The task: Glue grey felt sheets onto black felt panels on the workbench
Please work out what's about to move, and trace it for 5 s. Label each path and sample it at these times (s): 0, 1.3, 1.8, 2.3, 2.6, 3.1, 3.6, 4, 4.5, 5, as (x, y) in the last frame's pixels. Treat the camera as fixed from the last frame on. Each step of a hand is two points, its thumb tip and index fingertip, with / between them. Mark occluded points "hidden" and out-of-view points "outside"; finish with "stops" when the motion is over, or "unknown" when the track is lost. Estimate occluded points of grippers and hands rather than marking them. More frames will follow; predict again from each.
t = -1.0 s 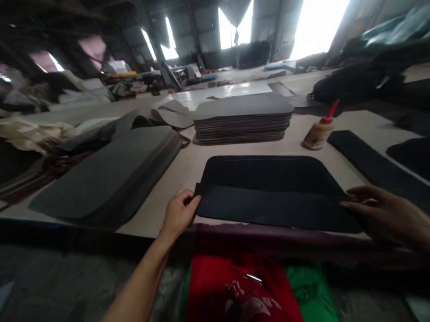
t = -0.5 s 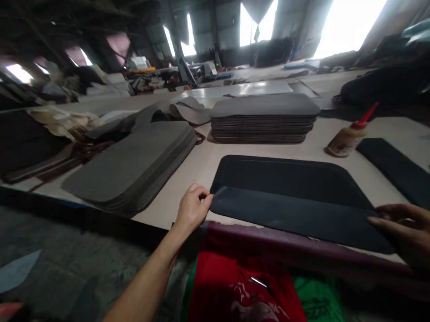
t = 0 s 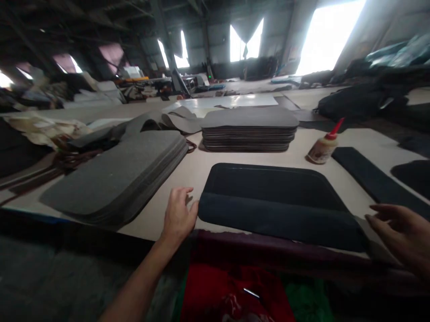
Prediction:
glue bottle with red nozzle: (323, 148) (323, 148) (315, 155) (303, 165) (260, 192) (228, 198) (222, 195) (223, 195) (221, 194) (254, 194)
left hand: (197, 200)/(196, 190) (202, 214)/(211, 199) unknown
right hand: (364, 214)/(368, 211) (341, 170)/(353, 157) unknown

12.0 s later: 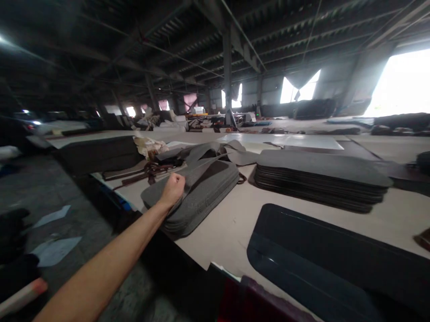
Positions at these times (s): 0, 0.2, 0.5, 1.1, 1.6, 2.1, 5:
grey felt sheet: (191, 176) (188, 174) (185, 187) (196, 196) (208, 209) (287, 188) (358, 281)
left hand: (186, 174)/(184, 180) (175, 171)/(175, 175) (176, 203)/(176, 208) (166, 222)/(147, 212) (164, 238)/(161, 240) unknown

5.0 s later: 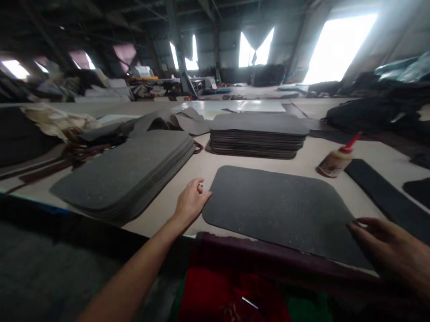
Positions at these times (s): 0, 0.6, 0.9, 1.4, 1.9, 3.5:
grey felt sheet: (279, 207) (274, 205) (274, 205) (274, 205) (274, 205) (282, 35)
left hand: (209, 193)/(205, 183) (242, 206)/(243, 188) (242, 205)/(242, 188) (240, 196)/(233, 181) (231, 176)/(228, 166) (210, 59)/(208, 68)
right hand: (355, 226)/(362, 226) (255, 210)/(252, 190) (291, 195)/(300, 182) (329, 212)/(332, 198) (309, 210)/(314, 195) unknown

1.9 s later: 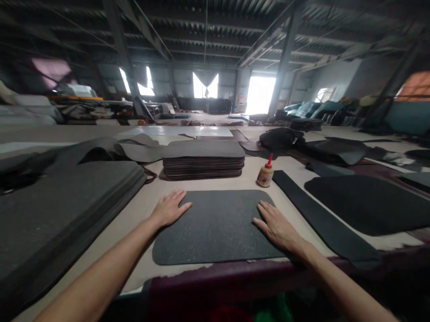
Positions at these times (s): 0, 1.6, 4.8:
grey felt sheet: (220, 224) (205, 95) (205, 147)
left hand: (188, 204)/(184, 193) (147, 108)/(149, 112) unknown

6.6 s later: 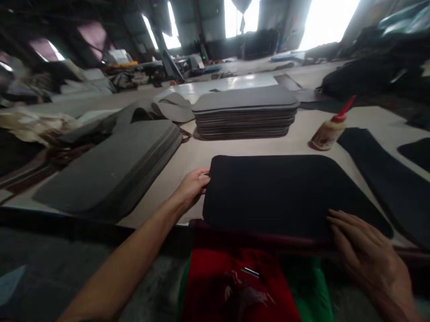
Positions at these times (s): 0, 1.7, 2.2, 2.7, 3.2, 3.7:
glue bottle with red nozzle: (328, 133) (328, 133) (316, 138) (301, 143) (253, 175) (233, 184)
black felt panel: (282, 195) (260, 183) stops
left hand: (214, 181)/(214, 171) (264, 219)/(265, 199) (261, 217)/(268, 199) (260, 219)/(268, 199) (272, 224)/(268, 201) (271, 220)/(269, 203)
right hand: (333, 233)/(326, 221) (335, 163)/(335, 153) unknown

